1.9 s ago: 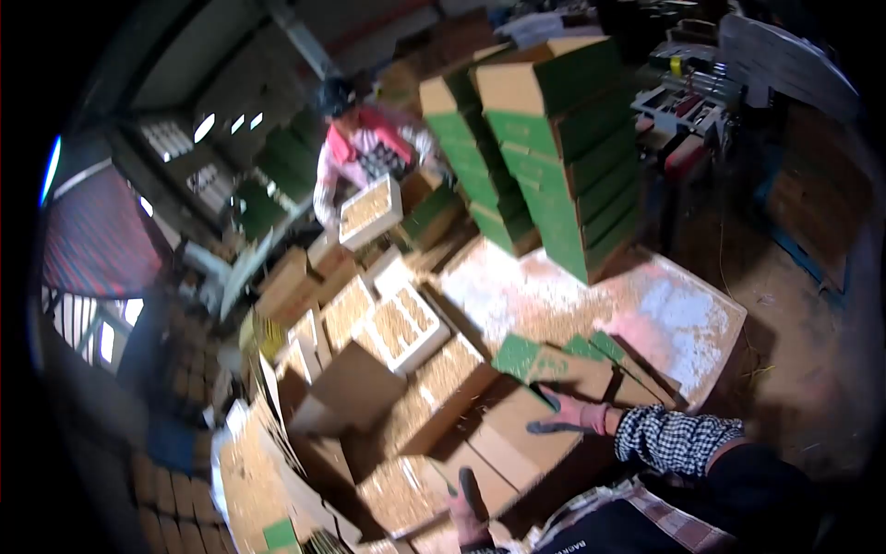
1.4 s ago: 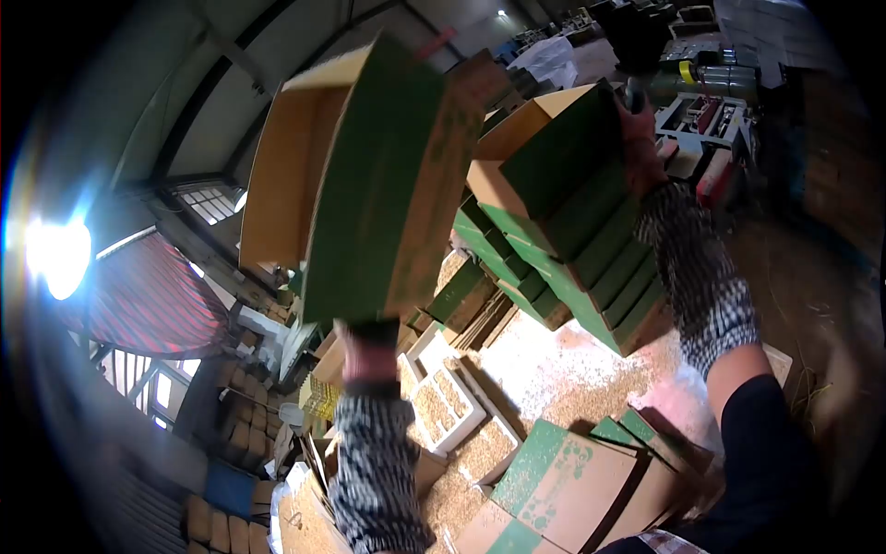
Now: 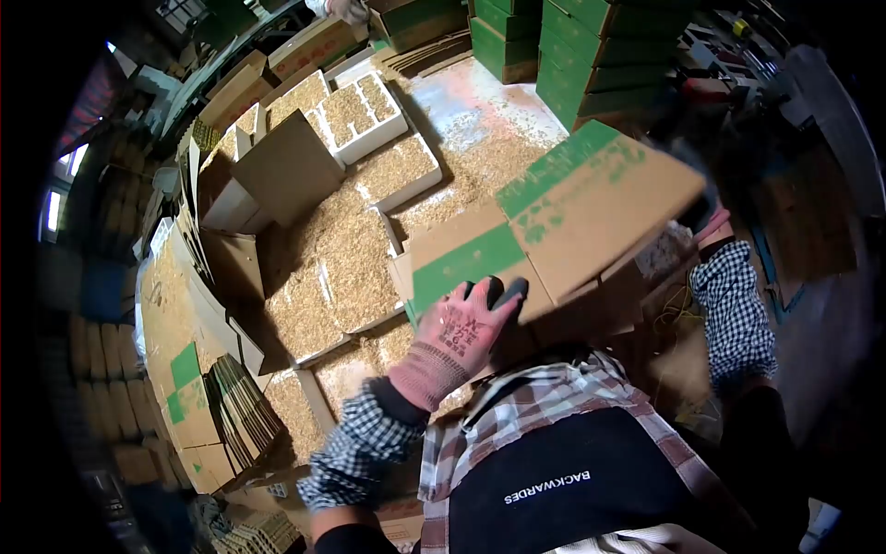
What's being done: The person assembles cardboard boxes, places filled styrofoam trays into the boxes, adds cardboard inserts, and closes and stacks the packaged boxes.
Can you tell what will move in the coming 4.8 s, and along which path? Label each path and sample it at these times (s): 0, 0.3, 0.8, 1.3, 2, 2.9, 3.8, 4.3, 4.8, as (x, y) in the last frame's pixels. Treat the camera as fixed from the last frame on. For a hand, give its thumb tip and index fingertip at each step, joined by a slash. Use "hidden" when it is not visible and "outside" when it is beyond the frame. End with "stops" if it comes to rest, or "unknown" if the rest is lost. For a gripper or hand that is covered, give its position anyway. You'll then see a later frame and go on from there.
green and brown cardboard box: (554, 229) (504, 287) (508, 271) (431, 235) (510, 248) (512, 289) (432, 230) (485, 270) (446, 221)
filled styrofoam tray: (357, 270) (357, 270) (357, 270) (357, 270) (357, 270) (422, 202) (442, 239) hidden hidden
grey cardboard insert: (221, 316) (221, 316) (221, 316) (221, 316) (221, 316) (221, 316) (192, 292) (427, 192) (460, 227)
left hand: (494, 344)/(511, 297) (400, 298)/(403, 250) (456, 331)/(416, 262) (432, 292)/(431, 227) (378, 315)/(369, 336) (329, 283)/(313, 247) (235, 316)/(221, 325) (389, 288)/(394, 271) (385, 245)/(375, 218)
right hand: (690, 162)/(659, 154) (623, 169)/(610, 131) (518, 212)/(513, 150) (571, 287)/(570, 230) (596, 208)/(560, 179) (527, 213)/(512, 161) (518, 198)/(488, 170) (529, 186)/(526, 161) (514, 202)/(517, 183)

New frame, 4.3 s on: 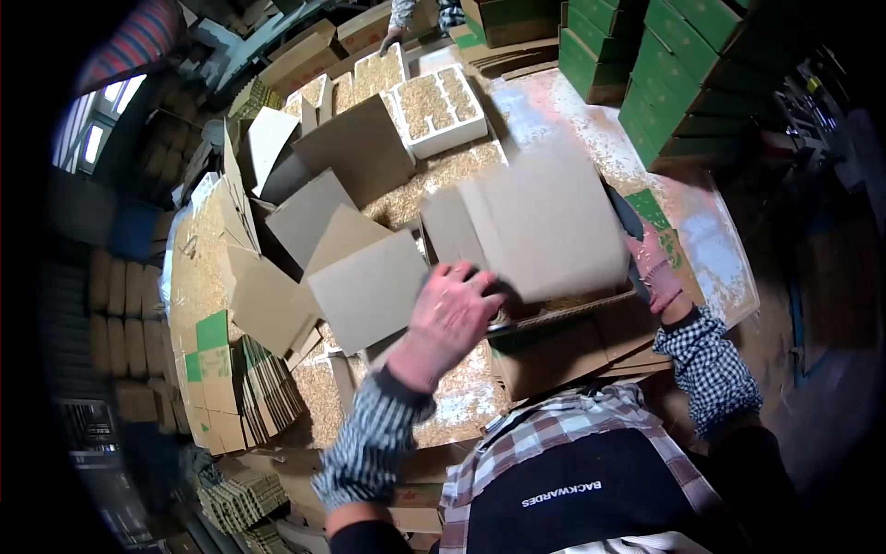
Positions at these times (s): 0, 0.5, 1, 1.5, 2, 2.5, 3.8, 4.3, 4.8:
green and brown cardboard box: (554, 305) (528, 251) outside hidden hidden hidden hidden hidden hidden
green and brown cardboard box: (627, 279) (627, 279) (627, 279) (627, 279) (547, 297) (532, 335) (426, 303) (495, 315) (482, 310)
grey cardboard insert: (526, 229) (554, 265) hidden hidden hidden hidden hidden hidden hidden
left hand: (467, 318)/(475, 301) (462, 264)/(456, 234) outside unknown
right hand: (611, 228)/(612, 201) (597, 244)/(600, 222) (794, 48)/(781, 24) unknown

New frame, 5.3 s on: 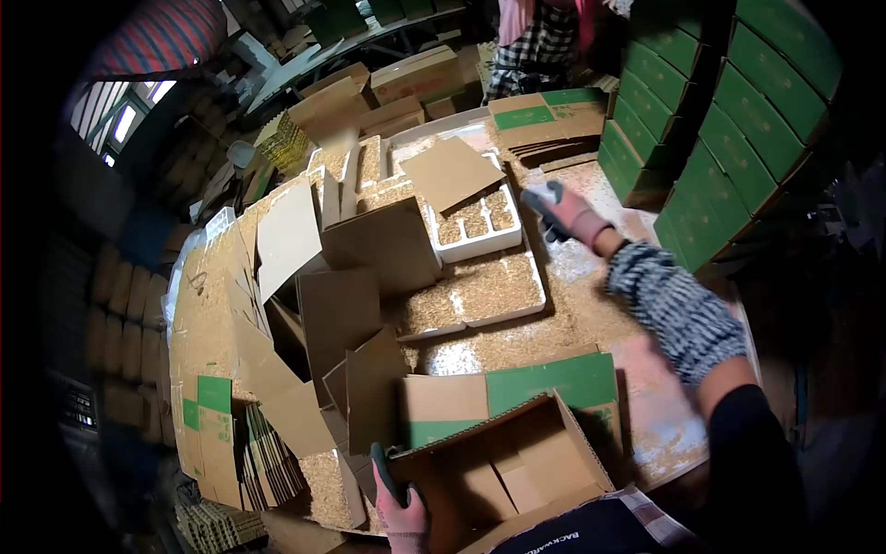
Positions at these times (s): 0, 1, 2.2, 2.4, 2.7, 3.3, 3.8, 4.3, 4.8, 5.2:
green and brown cardboard box: (498, 478) (500, 454) (525, 511) (509, 512) (525, 456) (521, 470) (534, 462) (559, 444) (735, 304) (728, 318)
green and brown cardboard box: (512, 395) (512, 395) (512, 395) (512, 395) (512, 395) (512, 395) (512, 395) (512, 395) (512, 395) (536, 420)
filled styrofoam tray with dividers: (471, 215) (506, 242) (503, 478) (494, 490) (506, 468) hidden hidden hidden hidden hidden
brown cardboard insert: hidden hidden (354, 420) (354, 420) (354, 420) (515, 462) (542, 470) (581, 430) (751, 309) (739, 320)
left hand: (411, 491)/(373, 446) (422, 481)/(384, 439) (416, 407)/(430, 400) (410, 409)/(424, 410) (363, 451)/(336, 437) (579, 504)/(588, 477) (494, 485)/(506, 459) (497, 454)/(504, 429) (696, 319)/(692, 311) (528, 454)/(514, 420)
right hand: (534, 195)/(554, 180) (547, 259)/(557, 226) (615, 476)/(609, 433) (560, 509)/(586, 442) (584, 470)/(614, 450) (618, 439)/(637, 396) (624, 424)/(623, 392) (625, 424)/(633, 376) (653, 354)/(661, 340) (640, 483)/(647, 455)

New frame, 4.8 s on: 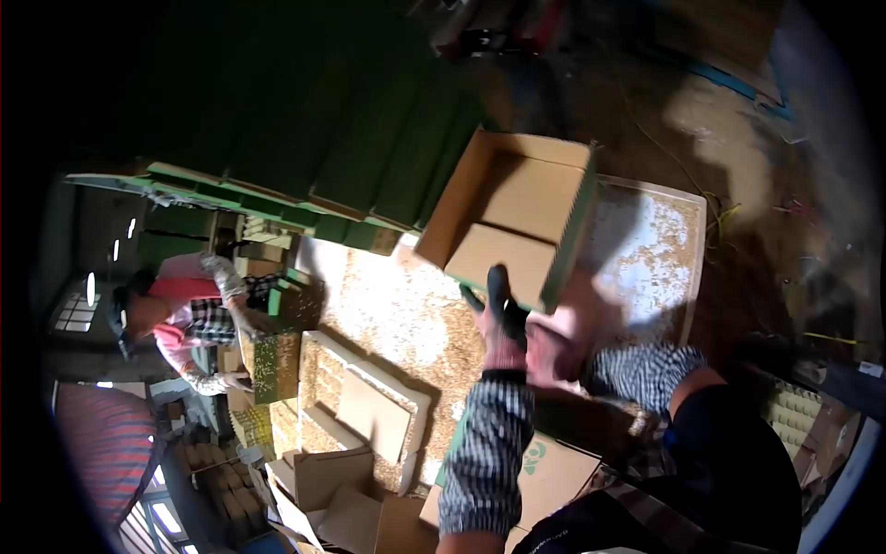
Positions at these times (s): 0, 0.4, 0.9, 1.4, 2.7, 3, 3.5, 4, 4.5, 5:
green and brown cardboard box: (512, 222) (520, 246) stops
green and brown cardboard box: (547, 471) (489, 480) outside outside outside (470, 549) (474, 550) outside outside outside
filled styrofoam tray: (381, 418) (381, 418) (381, 418) (381, 418) (381, 418) (381, 418) (379, 394) (389, 540) (455, 553) hidden
brown cardboard insert: (371, 415) (371, 415) (371, 415) (371, 415) (371, 415) (371, 415) (369, 379) (348, 507) (437, 534) (430, 541)
left hand: (495, 291)/(493, 280) (497, 513)/(457, 510) outside outside outside outside outside outside outside outside
right hand: (518, 339)/(516, 313) (628, 436)/(609, 409) outside/(429, 528) outside (479, 435)/(470, 405) (394, 407)/(412, 396) (392, 381)/(407, 350) (374, 531)/(378, 511) (429, 550)/(425, 520) (435, 534)/(414, 523)

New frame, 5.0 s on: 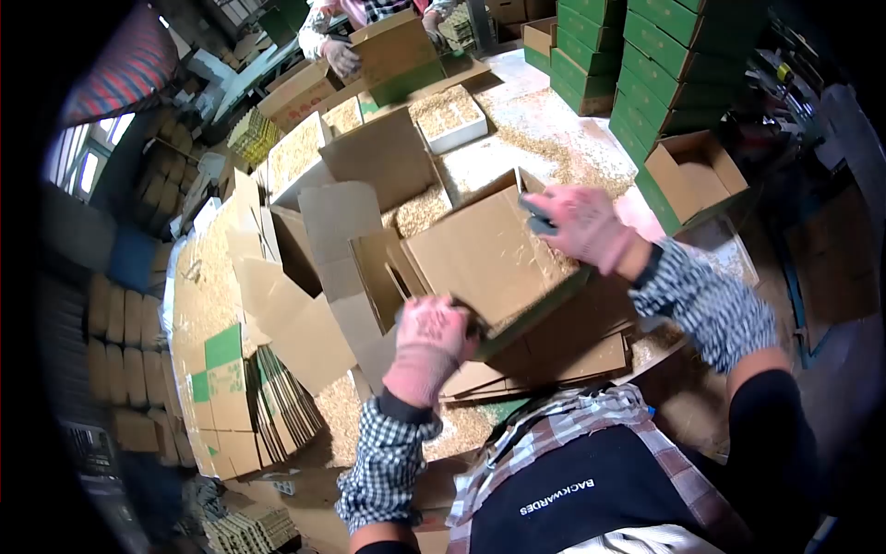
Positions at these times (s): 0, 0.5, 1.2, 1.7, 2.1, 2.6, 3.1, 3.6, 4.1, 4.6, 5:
green and brown cardboard box: (491, 270) (534, 277) (639, 157) (697, 158) stops
green and brown cardboard box: (554, 346) (554, 346) (554, 346) (554, 346) (523, 296) (571, 326) (538, 309) (529, 282) (526, 301) (535, 299) (528, 303)
brown cardboard insert: (485, 256) (539, 273) (665, 159) (717, 157) (726, 156) stops
bundle of flattened green and brown boxes: (256, 402) (256, 402) (256, 402) (256, 402) (256, 402) (256, 402) (256, 402) (256, 402) (256, 402) (219, 386) (220, 402)
left hand: (469, 336)/(467, 307) (474, 283)/(475, 253) (609, 209)/(601, 202) (673, 168)/(662, 174) (597, 254)/(581, 227) (544, 405)/(551, 360) (473, 401)/(487, 346) (452, 335)/(434, 304) (333, 414)/(326, 407) (248, 373)/(251, 370) (354, 367)/(328, 361)
right hand: (545, 231)/(539, 206) (574, 218)/(557, 214) (759, 172)/(750, 170) (723, 223)/(725, 220) (689, 291)/(696, 275) (658, 240)/(655, 196) (540, 246)/(543, 193) (583, 362)/(589, 298) (576, 320)/(565, 276) (574, 319)/(554, 279) (578, 314)/(554, 275)

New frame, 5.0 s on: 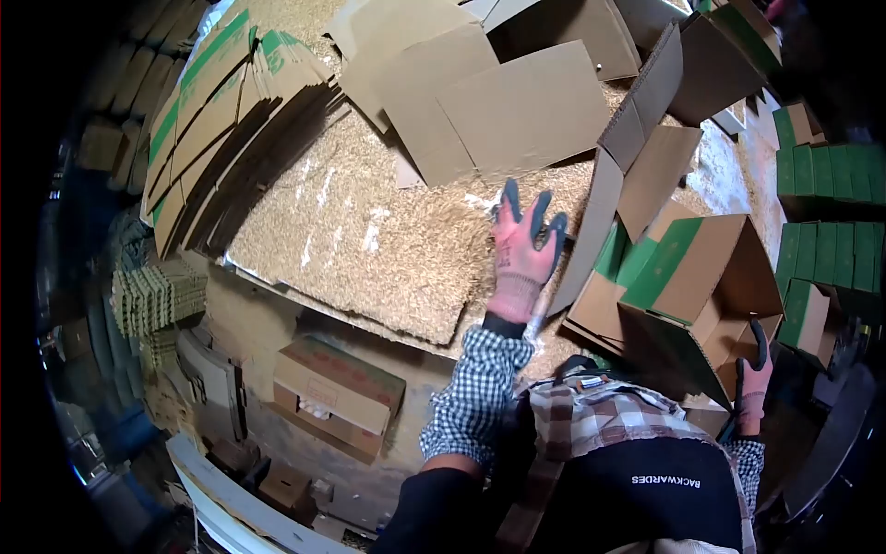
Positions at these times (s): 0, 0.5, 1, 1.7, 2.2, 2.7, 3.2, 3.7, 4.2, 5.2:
green and brown cardboard box: (699, 305) (710, 288) (728, 330) (724, 300) (743, 305) (751, 320) (750, 319) (777, 323) (835, 338) (846, 359)
green and brown cardboard box: (609, 284) (609, 284) (609, 284) (609, 284) (609, 284) (609, 284) (609, 284) (609, 284) (609, 284) (653, 302)
filled styrofoam tray: (422, 263) (422, 282) (716, 305) (707, 299) (707, 299) (707, 299) hidden hidden hidden hidden
brown cardboard insert: (523, 108) (523, 108) (523, 108) (523, 108) (523, 108) (646, 208) (724, 305) (741, 295) (821, 318) hidden
long creased cardboard sheet: (616, 159) (616, 159) (616, 159) (616, 159) (558, 118) (708, 181) hidden hidden hidden hidden
left hand: (541, 231)/(505, 193) (394, 338)/(373, 321) (648, 409)/(659, 358) (720, 305)/(734, 275) (481, 165)/(479, 142) (631, 247)/(639, 225) (719, 336)/(733, 316) (724, 282)/(715, 279) (829, 327)/(823, 311) (701, 400)/(730, 360)
right hand: (746, 364)/(757, 326) (759, 342)/(767, 305) (752, 333)/(770, 293) (770, 342)/(797, 295) (693, 102)/(692, 91) (784, 292)/(809, 263) (767, 321)/(769, 302) (778, 339)/(781, 308) (799, 355)/(797, 347) (777, 350)/(779, 334)

